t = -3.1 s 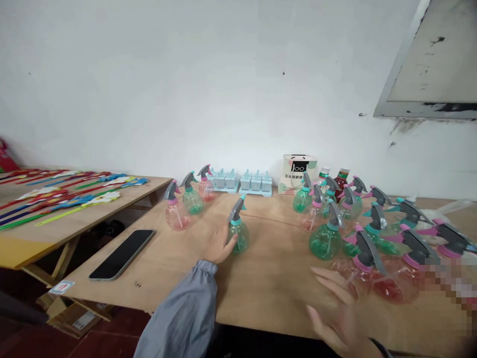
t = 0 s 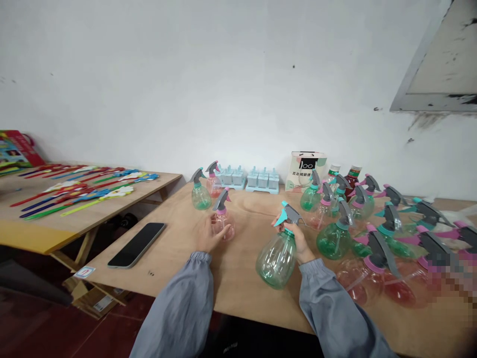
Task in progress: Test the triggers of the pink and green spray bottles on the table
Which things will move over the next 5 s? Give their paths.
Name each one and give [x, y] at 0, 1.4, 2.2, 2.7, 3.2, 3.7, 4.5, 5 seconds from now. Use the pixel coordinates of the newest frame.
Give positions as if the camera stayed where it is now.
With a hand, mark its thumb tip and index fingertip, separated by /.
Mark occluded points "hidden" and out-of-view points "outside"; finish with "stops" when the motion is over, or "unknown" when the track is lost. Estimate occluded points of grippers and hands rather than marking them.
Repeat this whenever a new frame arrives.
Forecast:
green spray bottle: [278, 253] hidden [287, 191] stops
pink spray bottle: [222, 221] [223, 220] [222, 219] [238, 226] [273, 235] [285, 247] [284, 247] [283, 243]
green spray bottle: [200, 194] [200, 194] [200, 194] [200, 194] [200, 194] [208, 197] [228, 225] [229, 225]
left hand: [229, 225]/[218, 213] [229, 225]/[218, 214] [229, 225]/[219, 213] [245, 233]/[234, 219] [214, 203]/[201, 198] [216, 196]/[203, 193] [234, 223]/[225, 216] [235, 225]/[225, 216]

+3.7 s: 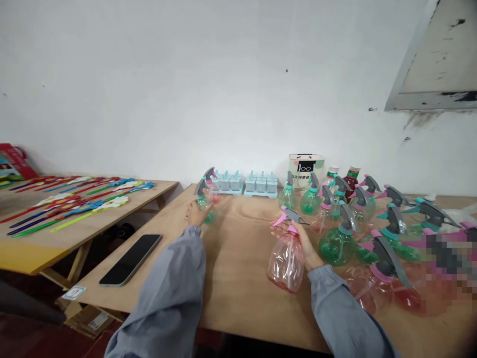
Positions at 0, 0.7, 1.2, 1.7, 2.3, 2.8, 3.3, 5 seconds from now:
pink spray bottle: [286, 257] [285, 256] [283, 251] [285, 247] [287, 243] [292, 222] [294, 217] [291, 211]
green spray bottle: [205, 205] [226, 235] [226, 235] [227, 235] [227, 235] [226, 234] hidden [273, 258]
pink spray bottle: [212, 186] [212, 186] [212, 186] [212, 186] [212, 186] [212, 186] [212, 186] [214, 197]
left hand: [213, 204]/[200, 200] [232, 232]/[222, 224] stops

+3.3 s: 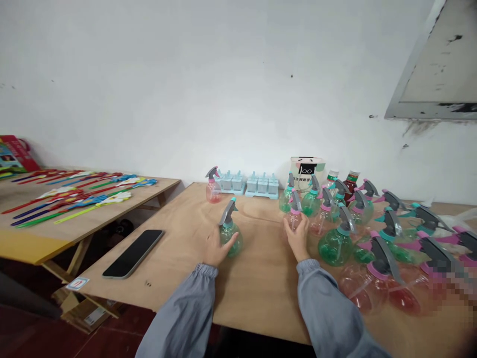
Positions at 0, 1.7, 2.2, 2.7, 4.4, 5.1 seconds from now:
green spray bottle: hidden [275, 255] [281, 267] [283, 263] [304, 239] [301, 239]
pink spray bottle: [213, 188] [218, 194] [224, 223] [224, 225] [225, 229] [227, 232]
right hand: [286, 220]/[299, 211] [272, 233]/[268, 232] [283, 229]/[275, 229] [290, 228]/[284, 226] [299, 217]/[299, 214] [297, 227]/[303, 228]

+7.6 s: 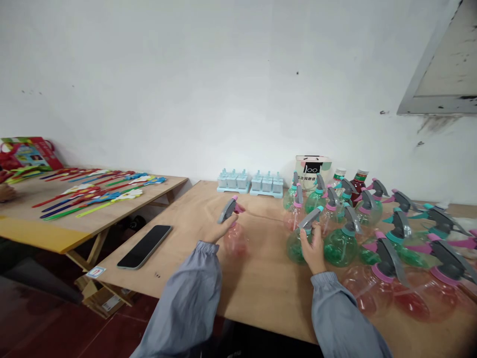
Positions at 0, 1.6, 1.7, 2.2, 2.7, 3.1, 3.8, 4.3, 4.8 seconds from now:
pink spray bottle: [297, 213] [297, 213] [297, 213] [297, 213] [297, 213] [299, 210] [302, 236] [300, 239] [296, 239]
green spray bottle: [302, 240] [286, 235] [284, 235] [268, 244] [254, 254] [254, 253] [251, 258] [256, 251] [256, 245]
pink spray bottle: [234, 234] [215, 186] stops
left hand: [239, 215]/[242, 209] [220, 185]/[206, 181] [225, 189]/[213, 182] [277, 253]/[280, 215] [264, 245]/[272, 229] [264, 235]/[272, 224] [261, 241]/[268, 234] [261, 232]/[264, 226] [260, 227]/[260, 221]
right hand: [302, 230]/[305, 228] [287, 231]/[289, 231] [284, 231]/[286, 230] [271, 229]/[273, 230] [267, 224]/[266, 232] [290, 204]/[305, 196] [295, 222]/[303, 222] [296, 229]/[297, 227] [294, 230]/[296, 230]

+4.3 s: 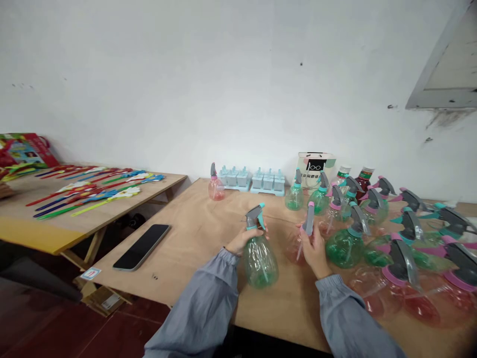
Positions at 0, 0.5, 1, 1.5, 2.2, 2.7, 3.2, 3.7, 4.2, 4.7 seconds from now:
pink spray bottle: [303, 239] [299, 238] [299, 239] [300, 242] [301, 241] [301, 240] [299, 242] [272, 252] [259, 243] [255, 242]
green spray bottle: [259, 255] [260, 248] [263, 253] [266, 247] [210, 196] stops
left hand: [263, 232]/[266, 226] [262, 227]/[262, 221] [266, 230]/[268, 223] [265, 225]/[265, 215] [209, 186]/[205, 184] unknown
right hand: [300, 229]/[301, 226] [298, 230]/[299, 229] [298, 229]/[300, 230] [297, 231]/[300, 231] [296, 231]/[297, 228] [297, 231]/[298, 229] [296, 233]/[295, 231] [277, 244]/[275, 238] [288, 200]/[300, 197] [286, 207]/[305, 204]

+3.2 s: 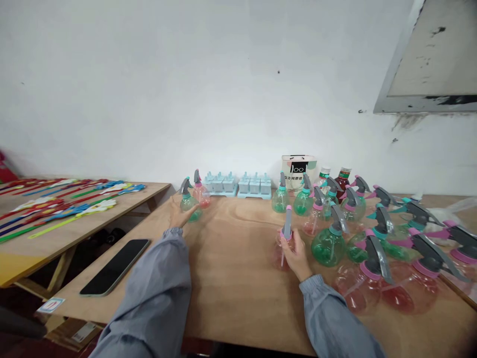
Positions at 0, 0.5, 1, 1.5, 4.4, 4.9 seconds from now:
green spray bottle: [280, 197] [280, 197] [280, 196] [281, 203] [288, 237] [287, 238]
pink spray bottle: [285, 245] [256, 258] [244, 250] [240, 250] [195, 234] [173, 220]
right hand: [281, 237]/[280, 234] [262, 250]/[259, 244] [274, 203]/[285, 199] [272, 210]/[290, 205] [279, 251]/[297, 234] [278, 251]/[296, 234]

